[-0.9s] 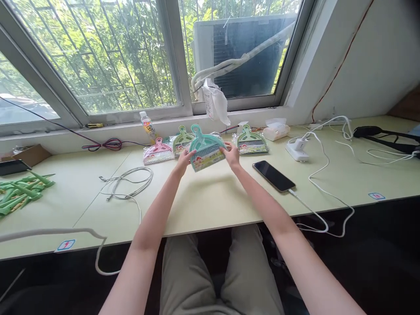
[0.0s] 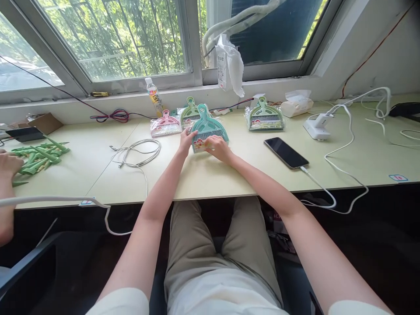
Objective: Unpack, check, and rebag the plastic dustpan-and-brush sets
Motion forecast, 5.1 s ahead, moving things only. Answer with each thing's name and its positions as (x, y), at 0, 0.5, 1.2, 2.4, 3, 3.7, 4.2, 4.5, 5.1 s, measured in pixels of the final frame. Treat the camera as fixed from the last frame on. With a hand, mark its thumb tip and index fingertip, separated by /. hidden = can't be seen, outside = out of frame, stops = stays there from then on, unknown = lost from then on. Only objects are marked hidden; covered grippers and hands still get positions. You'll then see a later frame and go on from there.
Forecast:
teal plastic dustpan: (208, 130) (201, 125) (204, 134) (225, 128) (212, 136) (217, 145) (200, 133) (198, 146) (202, 151)
teal hand brush: (208, 129) (201, 124) (205, 133) (226, 127) (214, 136) (219, 147) (233, 128) (233, 145) (236, 148)
clear plastic bag: (209, 132) (203, 125) (202, 131) (151, 143) (150, 149) stops
colorful paper label: (204, 143) (204, 134) (213, 139) (234, 132) (235, 135) (262, 146) stops
left hand: (199, 129)/(196, 126) (190, 128)/(187, 125) (183, 129)/(188, 130) (156, 121)/(157, 122) (203, 130)/(203, 133) (211, 130)/(211, 138) (186, 124)/(190, 131) (185, 137)/(182, 141) (183, 134)/(183, 146)
right hand: (206, 148)/(204, 147) (212, 133)/(213, 137) (216, 134)/(220, 132) (238, 127)/(241, 125) (236, 128)/(234, 127) (210, 138)/(213, 139) (228, 117)/(226, 121) (228, 134)/(231, 134) (234, 136)/(236, 137)

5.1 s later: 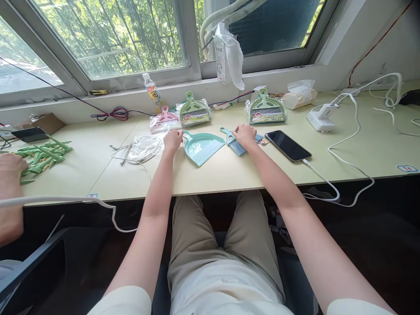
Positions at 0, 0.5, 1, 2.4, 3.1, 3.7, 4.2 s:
teal plastic dustpan: (201, 147) (201, 147) (205, 147) (222, 155) (220, 150) (202, 135) (197, 130)
teal hand brush: (236, 143) (237, 141) (237, 141) (224, 155) (221, 151) (204, 134) (199, 129)
colorful paper label: (262, 141) (262, 141) (262, 141) (262, 141) (262, 141) (238, 129) (225, 134)
left hand: (182, 130)/(182, 143) (167, 126)/(172, 137) (190, 139)/(184, 144) (205, 143)/(212, 137) (204, 135)/(208, 129) (198, 134)/(196, 133) (198, 134)/(192, 127)
right hand: (234, 131)/(236, 132) (249, 117)/(247, 120) (232, 134)/(234, 132) (213, 146)/(216, 144) (214, 140)/(215, 139) (236, 129)/(235, 126) (227, 140)/(225, 132)

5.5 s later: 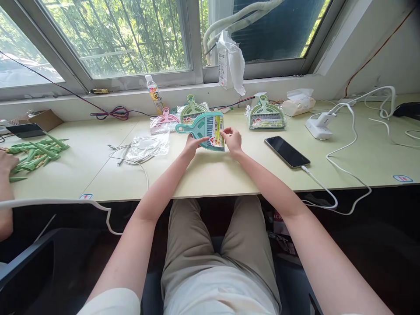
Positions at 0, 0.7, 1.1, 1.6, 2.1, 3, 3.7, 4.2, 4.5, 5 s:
teal plastic dustpan: (206, 130) (207, 128) (209, 130) (207, 127) (207, 126) (213, 127) (218, 126) (217, 125) (214, 129) (217, 129)
teal hand brush: (206, 129) (207, 127) (209, 128) (207, 126) (207, 124) (212, 126) (218, 125) (217, 124) (215, 128) (218, 128)
clear plastic bag: (149, 147) (149, 147) (149, 147) (149, 147) (149, 147) (149, 147) (166, 123) (187, 132) (183, 124) (192, 116)
colorful paper label: (217, 130) (217, 128) (219, 129) (217, 127) (216, 126) (220, 127) (227, 127) (225, 126) (223, 129) (225, 130)
left hand: (211, 138)/(202, 129) (211, 138)/(201, 127) (213, 138)/(204, 128) (210, 137)/(199, 128) (210, 136)/(199, 125) (197, 130)/(198, 128) (174, 133)/(185, 124) (187, 141)/(190, 138) (181, 141)/(183, 131) (187, 134)/(190, 127)
right hand: (220, 130)/(221, 132) (218, 128)/(223, 121) (219, 128)/(226, 121) (220, 123)/(221, 122) (217, 127)/(220, 126) (221, 127)/(226, 128) (228, 127)/(231, 127) (227, 127)/(230, 125) (225, 130)/(228, 128) (228, 132)/(230, 130)

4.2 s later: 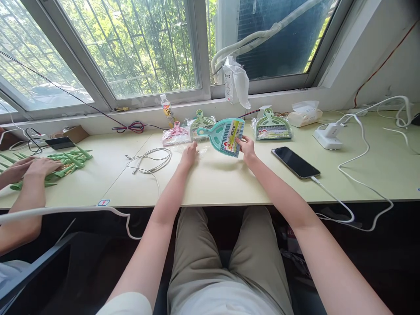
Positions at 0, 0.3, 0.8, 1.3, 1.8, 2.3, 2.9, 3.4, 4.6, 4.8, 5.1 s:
teal plastic dustpan: (224, 136) (222, 140) (225, 140) (217, 145) (222, 139) (218, 142) (220, 139) (218, 142) (223, 138) (222, 139) (220, 139)
teal hand brush: (225, 136) (223, 139) (226, 139) (217, 144) (222, 138) (219, 142) (221, 138) (219, 141) (223, 138) stops
clear plastic bag: (197, 144) (193, 136) (202, 129) (199, 131) (197, 129) (195, 133) (189, 135) (189, 135) (204, 130) (207, 131) (210, 132)
colorful paper label: (232, 137) (230, 140) (233, 141) (224, 145) (230, 141) (226, 143) (227, 139) (224, 143) (229, 140) (227, 140) (225, 141)
left hand: (197, 151)/(199, 148) (191, 151)/(193, 142) (197, 145)/(200, 138) (202, 144)/(205, 142) (199, 144)/(200, 133) (198, 141)/(200, 138) (203, 139)/(202, 131) (193, 143)/(199, 138) (189, 135)/(181, 134) (202, 134)/(201, 133) (214, 143)/(214, 144)
right hand: (234, 138)/(237, 136) (232, 141)/(235, 139) (235, 142)/(237, 140) (226, 146)/(229, 144) (231, 142)/(235, 141) (227, 143)/(231, 141) (229, 140)/(233, 139) (228, 143)/(230, 141) (231, 142)/(235, 141) (230, 142)/(233, 141) (227, 142)/(231, 141)

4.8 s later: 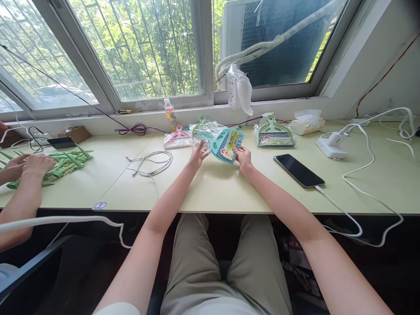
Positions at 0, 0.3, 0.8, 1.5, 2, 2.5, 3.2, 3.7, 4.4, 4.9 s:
teal plastic dustpan: (224, 144) (222, 144) (222, 142) (226, 141) (231, 140) (225, 137) (229, 137) (223, 143) (225, 139) (230, 137)
teal hand brush: (224, 143) (222, 142) (222, 141) (226, 139) (231, 138) (225, 136) (229, 136) (223, 141) (225, 138) (230, 135)
clear plastic bag: (209, 136) (212, 137) (213, 136) (219, 133) (229, 129) (219, 132) (225, 133) (219, 137) (221, 135) (229, 135)
left hand: (204, 139)/(203, 137) (216, 148)/(216, 149) (225, 153)/(221, 146) (225, 152)/(215, 137) (229, 154)/(219, 136) unknown
right hand: (232, 147)/(235, 147) (229, 147)/(233, 146) (229, 146)/(235, 145) (236, 145)/(243, 144) (242, 136)/(242, 140) (233, 142)/(238, 138) (236, 142)/(242, 140) (227, 146)/(234, 143) (231, 144)/(238, 142) (237, 144)/(243, 141)

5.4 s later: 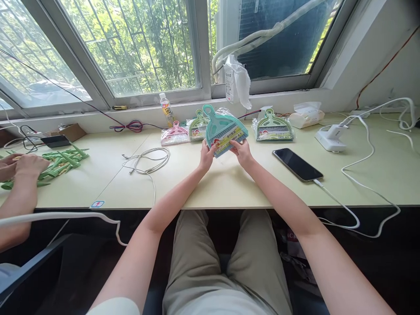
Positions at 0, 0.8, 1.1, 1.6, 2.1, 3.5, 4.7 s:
teal plastic dustpan: (224, 132) (225, 135) (222, 136) (207, 132) (207, 143) (217, 140) (220, 136)
teal hand brush: (224, 130) (225, 133) (222, 134) (207, 130) (207, 141) (217, 139) (220, 135)
clear plastic bag: (224, 130) (225, 134) (222, 136) (207, 132) (207, 143) (217, 141) (220, 137)
colorful paper label: (228, 140) (228, 142) (226, 143) (211, 137) (208, 148) (218, 148) (220, 144)
left hand: (217, 143)/(212, 138) (221, 145)/(221, 144) (220, 146)/(217, 142) (200, 143)/(203, 139) (195, 148)/(198, 149) (211, 151)/(208, 145) (203, 144)/(202, 137)
right hand: (228, 140)/(235, 136) (229, 141)/(237, 137) (229, 142)/(234, 137) (233, 145)/(235, 131) (225, 147)/(218, 144) (230, 147)/(229, 144) (225, 144)/(230, 142)

